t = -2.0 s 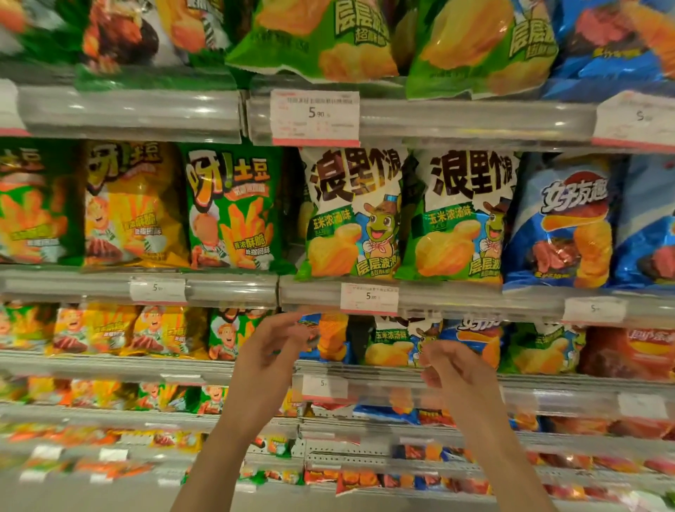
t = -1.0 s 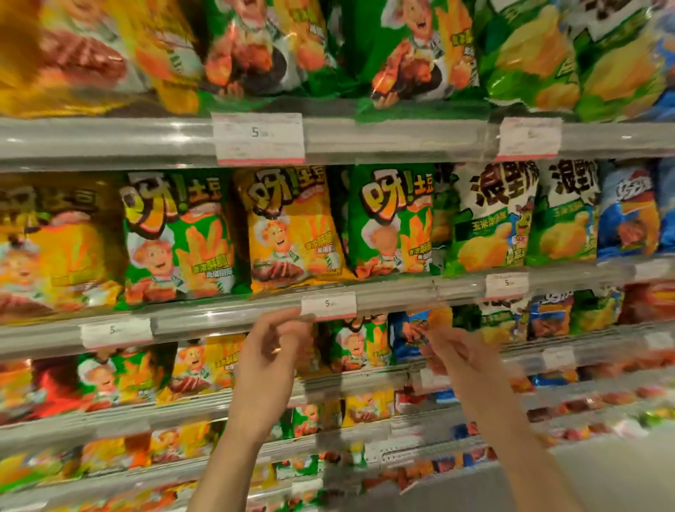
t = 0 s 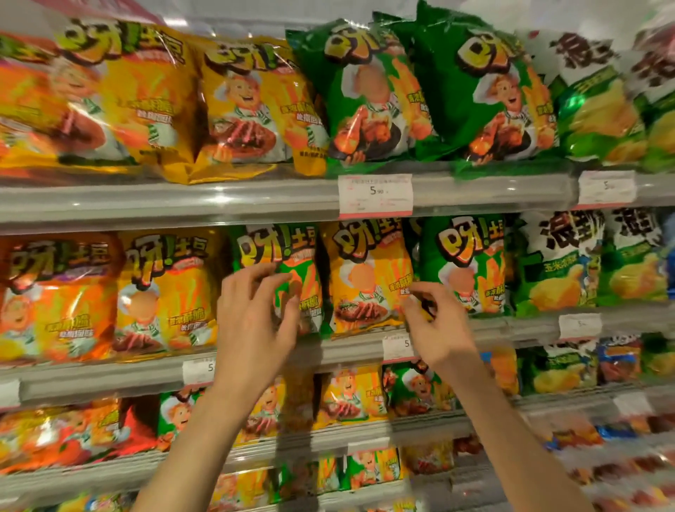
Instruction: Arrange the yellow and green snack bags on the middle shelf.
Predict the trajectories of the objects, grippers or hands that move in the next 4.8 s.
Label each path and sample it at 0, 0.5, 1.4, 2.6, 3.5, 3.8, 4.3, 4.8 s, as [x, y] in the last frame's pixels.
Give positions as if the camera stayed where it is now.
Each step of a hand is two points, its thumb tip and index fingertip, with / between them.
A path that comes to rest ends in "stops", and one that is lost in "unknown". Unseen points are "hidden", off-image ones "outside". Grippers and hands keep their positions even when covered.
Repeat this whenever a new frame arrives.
yellow snack bag: [369, 277] [367, 277] [370, 292] [182, 322] [265, 310] [273, 309] [272, 305] [268, 283]
green snack bag: [283, 269] [282, 274] [270, 271] [294, 278] [374, 274] stops
left hand: [292, 300]/[287, 279] [279, 298]/[275, 272] [305, 285]/[306, 266] [166, 346]/[143, 315] [254, 324]/[235, 297] [261, 316]/[241, 285] [232, 299]/[229, 277] [181, 315]/[161, 276]
right hand: [404, 298]/[406, 286] [375, 266]/[399, 260] [397, 287]/[392, 283] [281, 290]/[316, 266] [376, 283]/[404, 254] [380, 281]/[402, 248] [289, 309]/[297, 285] [283, 277]/[290, 265]

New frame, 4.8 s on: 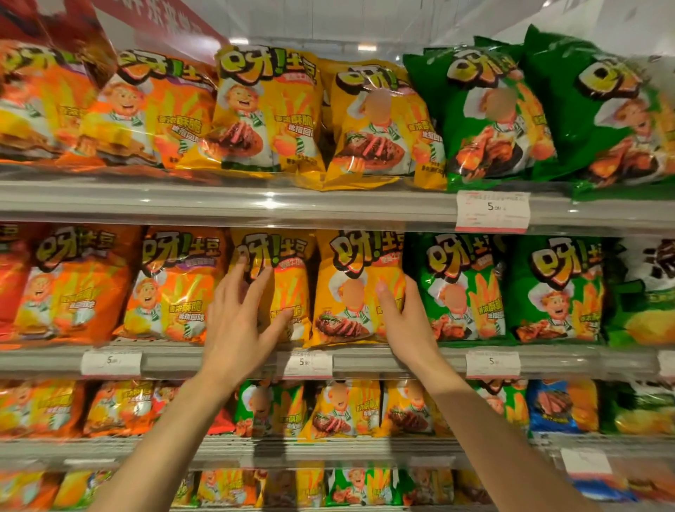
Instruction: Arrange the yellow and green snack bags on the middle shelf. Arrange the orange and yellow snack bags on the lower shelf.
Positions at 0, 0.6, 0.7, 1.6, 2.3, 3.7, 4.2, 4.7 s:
left hand: [290, 309]/[268, 271] [287, 307]/[268, 266] [289, 308]/[267, 266] [279, 301]/[269, 265] [205, 366]/[205, 355] outside outside outside
right hand: [379, 282]/[383, 272] [343, 304]/[381, 258] [329, 311]/[364, 262] [352, 301]/[365, 273] [329, 377]/[330, 370] [94, 347]/[69, 363] [91, 372]/[80, 372] [75, 428]/[65, 426]

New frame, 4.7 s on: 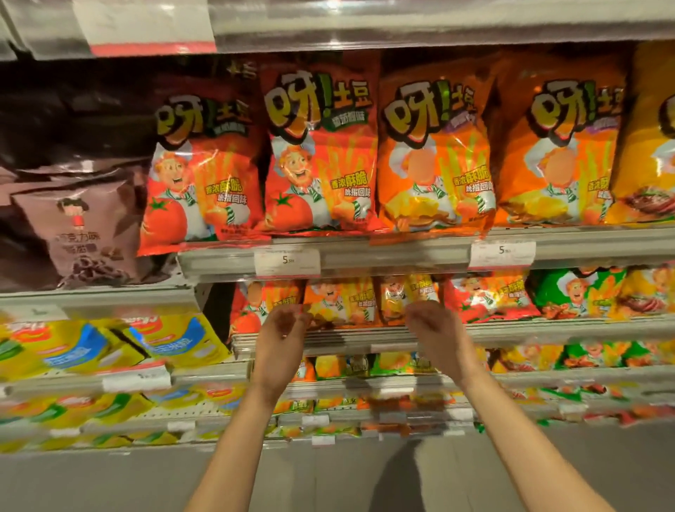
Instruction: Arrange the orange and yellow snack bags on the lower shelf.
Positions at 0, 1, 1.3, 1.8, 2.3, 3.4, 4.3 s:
orange snack bag: [341, 303] [347, 305] [367, 320] [454, 335] [567, 350] [602, 350] [525, 312]
red tomato snack bag: [488, 297] [488, 297] [488, 297] [488, 297] [462, 294] [459, 299] [381, 308]
left hand: [301, 315]/[305, 308] [317, 291]/[308, 290] [351, 295]/[331, 282] [422, 320]/[416, 305] [475, 293]/[455, 280] [468, 280]/[450, 268] [377, 301]/[359, 296]
right hand: [409, 319]/[400, 317] [372, 291]/[366, 295] [398, 314]/[398, 311] [453, 326]/[450, 314] [556, 356]/[551, 335] [576, 346]/[567, 331] [510, 276]/[500, 292]

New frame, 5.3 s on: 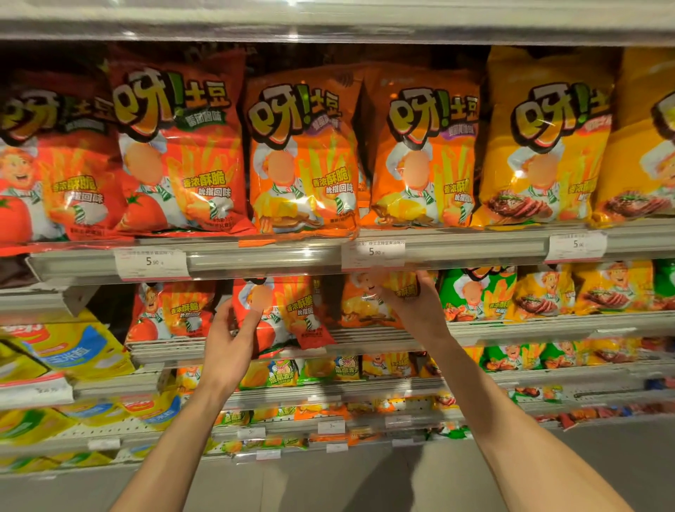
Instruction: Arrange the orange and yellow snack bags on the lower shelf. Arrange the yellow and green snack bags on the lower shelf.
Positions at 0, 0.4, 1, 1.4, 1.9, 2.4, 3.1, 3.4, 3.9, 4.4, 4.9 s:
red tomato snack bag: [281, 311] [268, 311] [236, 308] [235, 308] [235, 308] [244, 307] stops
orange snack bag: [296, 299] [296, 299] [296, 299] [287, 299] [297, 304] [296, 303] [310, 303] stops
left hand: [261, 304]/[253, 297] [245, 303]/[230, 293] [212, 290]/[199, 290] [225, 302]/[200, 295] [220, 300]/[202, 293] [226, 309]/[211, 296] [249, 317]/[232, 288] [245, 326]/[240, 309] [287, 358]/[289, 346] [403, 337]/[403, 329] [469, 310]/[467, 302]
right hand: [376, 288]/[394, 274] [369, 296]/[385, 273] [347, 321]/[354, 298] [288, 314]/[288, 279] [314, 312]/[307, 284] [312, 315]/[311, 291] [367, 310]/[373, 283] [390, 325]/[390, 314] [451, 380]/[442, 377] [530, 347]/[529, 343] [559, 317]/[553, 313]

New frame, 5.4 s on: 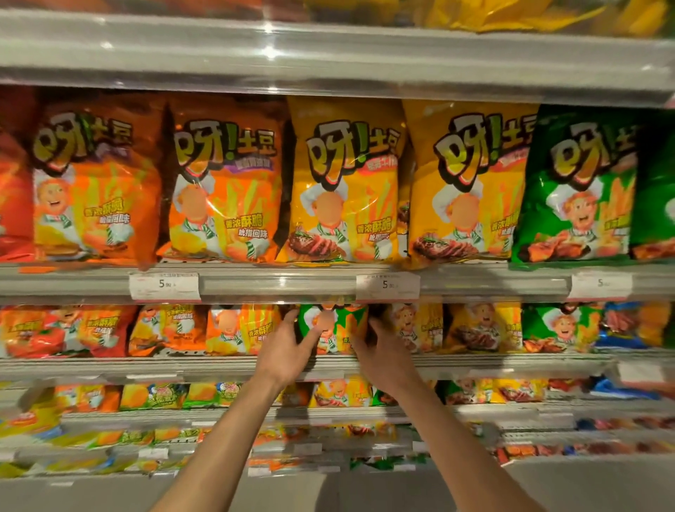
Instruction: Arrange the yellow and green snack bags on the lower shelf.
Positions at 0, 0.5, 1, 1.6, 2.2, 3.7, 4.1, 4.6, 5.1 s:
green snack bag: [331, 328] [325, 327] [314, 331] [319, 375] [412, 394] [577, 388] [561, 379] [539, 364] [494, 337]
yellow snack bag: [483, 327] [483, 327] [483, 327] [483, 327] [483, 327] [474, 332] [464, 353] [440, 357] [401, 354]
left hand: [324, 321]/[296, 308] [310, 318]/[291, 307] [288, 322]/[277, 322] [307, 369]/[286, 341] [403, 392]/[382, 379] [501, 333]/[463, 309] [487, 372]/[466, 344] [468, 373]/[422, 332] [425, 367]/[374, 331]
right hand: [353, 325]/[356, 328] [354, 328]/[351, 321] [343, 330]/[343, 313] [330, 381]/[339, 343] [427, 402]/[429, 375] [597, 392]/[579, 371] [578, 377]/[562, 371] [555, 351]/[544, 347] [509, 307]/[512, 324]

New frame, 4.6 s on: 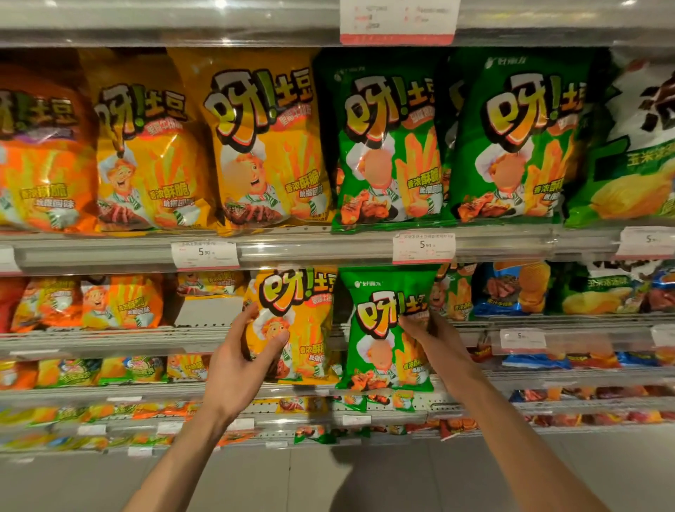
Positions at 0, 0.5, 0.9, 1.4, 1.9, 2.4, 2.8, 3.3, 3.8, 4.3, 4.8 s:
green snack bag: [387, 329] [348, 304] [343, 309] [353, 294] [353, 295] [340, 293] stops
yellow snack bag: [292, 325] [244, 323] [250, 320] [254, 317] [248, 315] [198, 319] [162, 312] [168, 300] [193, 300] [197, 298] [187, 298]
left hand: [283, 336]/[259, 299] [235, 330]/[207, 299] [239, 322]/[211, 297] [242, 320]/[214, 292] [240, 318]/[216, 292] [188, 326]/[172, 292] [157, 314]/[143, 287] [163, 287]/[152, 280] [193, 290]/[174, 275] [195, 290]/[185, 274] [176, 307]/[165, 283]
right hand: [402, 316]/[403, 313] [369, 274]/[372, 291] [343, 303]/[370, 275] [356, 284]/[376, 276] [363, 304]/[386, 288] [304, 316]/[316, 305] [257, 306]/[296, 268] [261, 305]/[296, 269] [259, 303]/[292, 269] [257, 303]/[294, 266] [265, 309]/[297, 276]

